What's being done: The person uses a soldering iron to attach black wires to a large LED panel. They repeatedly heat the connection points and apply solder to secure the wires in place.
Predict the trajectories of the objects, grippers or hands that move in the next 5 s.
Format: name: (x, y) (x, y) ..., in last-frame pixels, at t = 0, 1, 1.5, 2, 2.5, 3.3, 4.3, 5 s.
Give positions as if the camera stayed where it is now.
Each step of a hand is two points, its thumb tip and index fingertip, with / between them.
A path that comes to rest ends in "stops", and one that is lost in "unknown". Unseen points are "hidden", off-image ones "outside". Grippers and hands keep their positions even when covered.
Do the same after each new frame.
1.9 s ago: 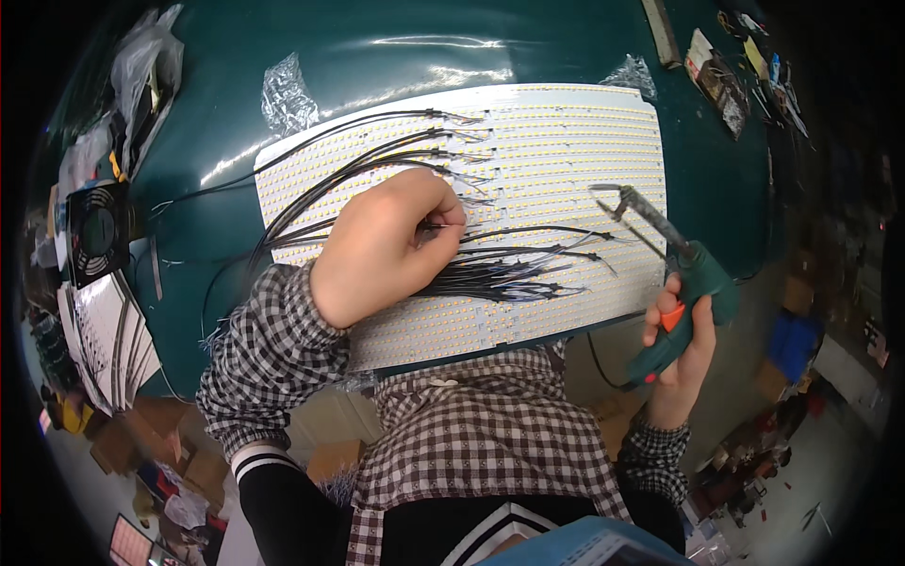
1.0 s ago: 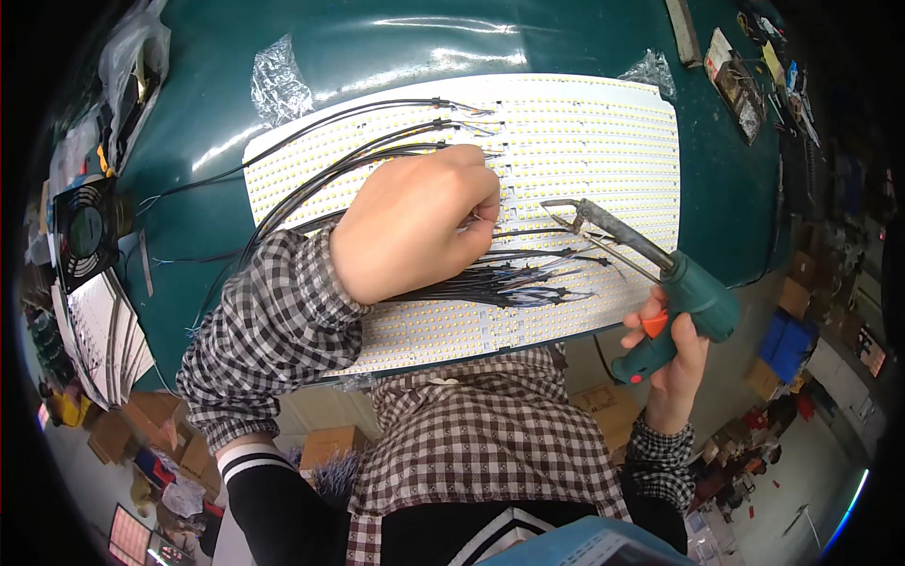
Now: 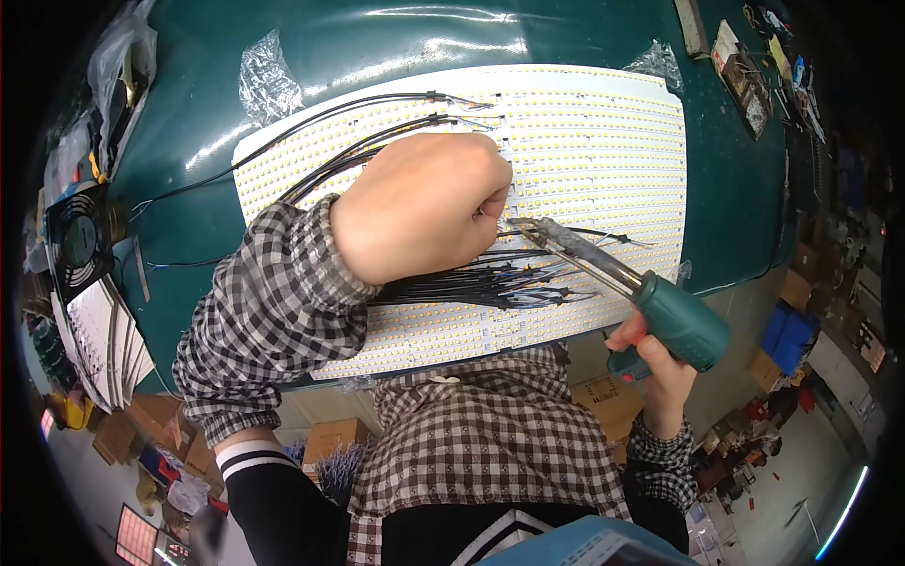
green soldering gun: (662, 304) (658, 300) (670, 301) (686, 295) (679, 304) (662, 305) (657, 302) (696, 303)
left hand: (476, 213)/(473, 204) (475, 212)/(473, 203) (476, 214)/(476, 204) (478, 228)/(481, 218) (480, 221)/(477, 216) (479, 221)/(477, 216) (481, 222)/(475, 219) (479, 237)/(481, 220)
right hand: (636, 341)/(639, 300) (634, 337)/(635, 297) (653, 336)/(641, 293) (675, 326)/(656, 286) (659, 338)/(647, 294) (634, 341)/(634, 305) (635, 335)/(630, 292) (677, 339)/(664, 292)

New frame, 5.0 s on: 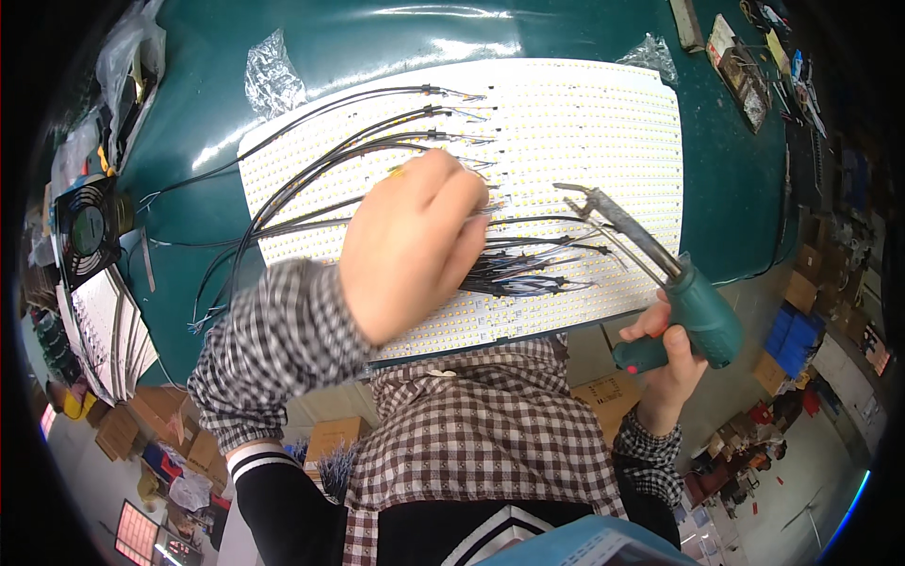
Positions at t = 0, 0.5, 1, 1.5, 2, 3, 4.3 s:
green soldering gun: (693, 293) (719, 297) (729, 296) (740, 289) (738, 292) (673, 311) (679, 308)
black wire lead: (512, 219) (512, 219) (526, 246) (377, 251) (317, 258) (316, 233) (324, 235)
bundle of black wires: (478, 273) (330, 300) (461, 313) stops
left hand: (472, 224)/(474, 207) (455, 322)/(479, 289) (486, 246)/(485, 232) (514, 230)/(522, 210) (482, 227)/(478, 213) (472, 234)/(466, 228) (479, 224)/(478, 230)
right hand: (674, 328)/(661, 283) (705, 326)/(687, 276) (716, 324)/(698, 274) (724, 319)/(706, 266) (728, 321)/(705, 272) (649, 346)/(641, 295) (661, 335)/(650, 291)

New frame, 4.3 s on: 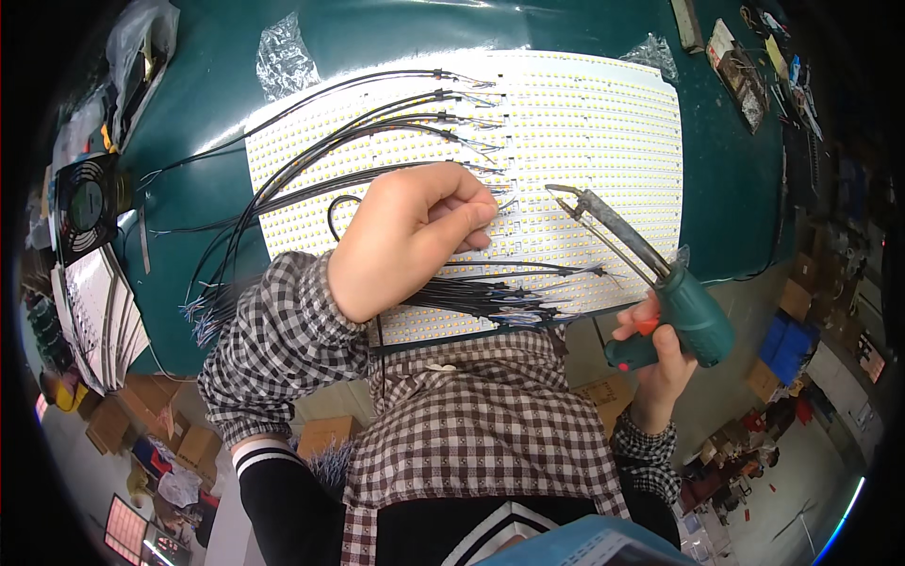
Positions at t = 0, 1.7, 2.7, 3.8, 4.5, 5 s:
green soldering gun: (682, 300) (657, 226) (655, 316) (645, 312) stops
black wire lead: (331, 211) (370, 220) (331, 198) stops
left hand: (485, 209)/(484, 216) (532, 274)/(531, 266) (481, 219)/(474, 213) stops
right hand: (664, 326)/(652, 285) (573, 269)/(602, 224) (625, 350)/(628, 307) (619, 342)/(612, 321) (623, 342)/(617, 317) (620, 341)/(618, 305)

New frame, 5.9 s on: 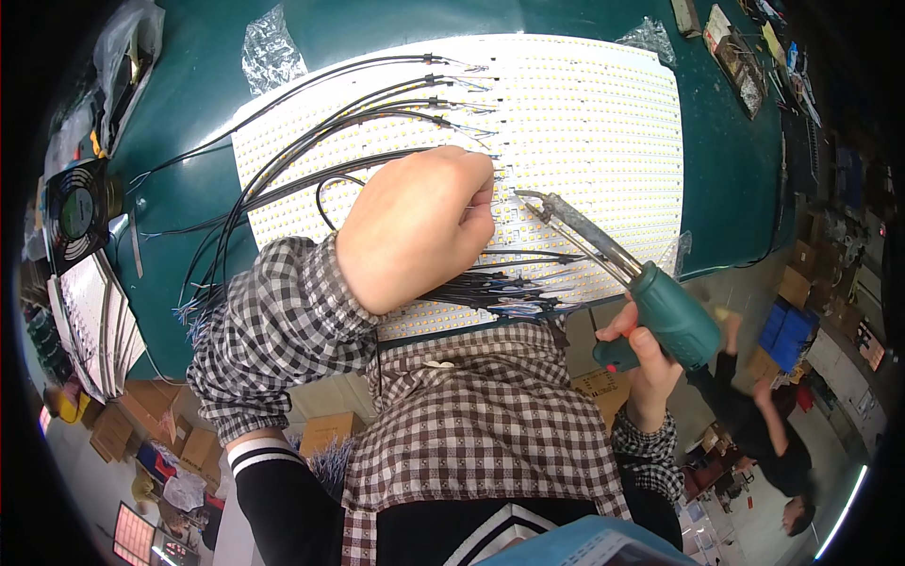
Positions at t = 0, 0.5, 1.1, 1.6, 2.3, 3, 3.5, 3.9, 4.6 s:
green soldering gun: (660, 297) (675, 291) (673, 292) (666, 297) (649, 300) (658, 300) (681, 300) (709, 296) (721, 295)
black wire lead: (511, 252) (511, 252) (511, 252) (511, 252) (511, 252) (511, 252) (511, 252) (511, 252) (388, 230)
left hand: (476, 209)/(467, 205) (477, 220)/(481, 206) (477, 202)/(472, 193) (484, 205)/(480, 200) (485, 205)/(478, 198) (481, 202)/(479, 200) (481, 218)/(480, 208) (423, 245)/(427, 233) (540, 245)/(553, 233)
right hand: (629, 332)/(630, 288) (653, 320)/(643, 275) (651, 324)/(643, 274) (641, 332)/(635, 285) (625, 332)/(615, 310) (633, 333)/(622, 301) (660, 325)/(649, 280) (690, 323)/(678, 274) (702, 327)/(687, 275)

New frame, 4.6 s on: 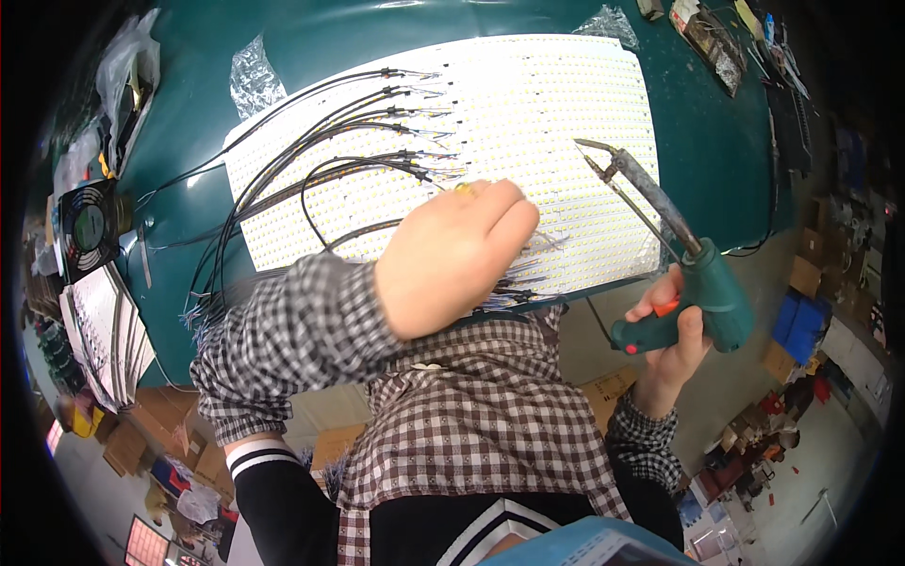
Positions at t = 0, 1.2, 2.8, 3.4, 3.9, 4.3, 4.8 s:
green soldering gun: (710, 277) (699, 276) (633, 309) (628, 308) (635, 306) (652, 302) (649, 304)
black wire lead: (361, 231) (278, 225) stops
left hand: (512, 238)/(521, 224) (441, 236)/(453, 223) (445, 225)/(436, 224) (444, 226)/(435, 225) (445, 224)/(437, 223) (449, 222)/(448, 217) (459, 221)/(456, 216)
right hand: (691, 312)/(673, 260) (680, 313)/(667, 260) (595, 346)/(602, 314) (589, 341)/(599, 304) (602, 342)/(605, 309) (626, 335)/(619, 287) (621, 337)/(614, 293)

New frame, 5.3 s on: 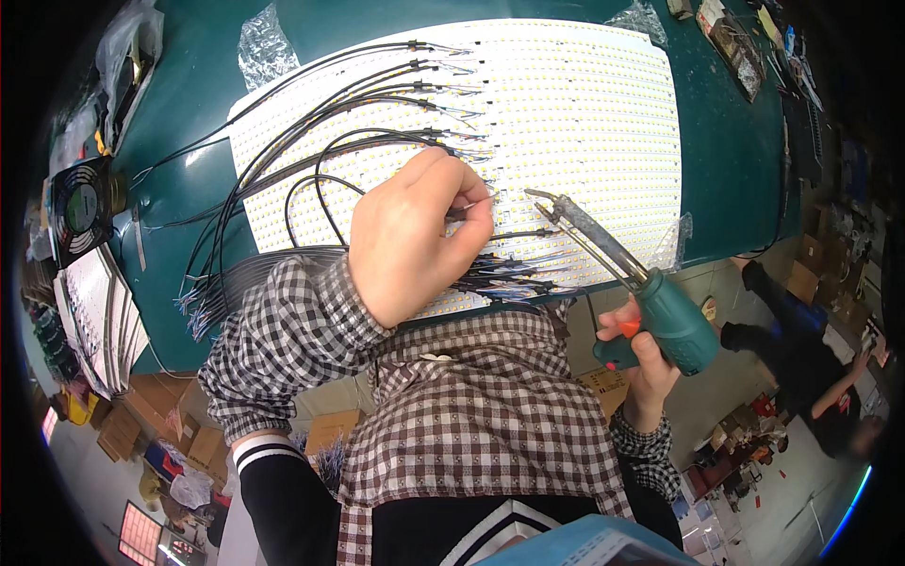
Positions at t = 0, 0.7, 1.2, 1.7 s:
green soldering gun: (663, 304) (648, 307) stops
right hand: (637, 336)/(626, 295) (617, 337)/(613, 313) stops

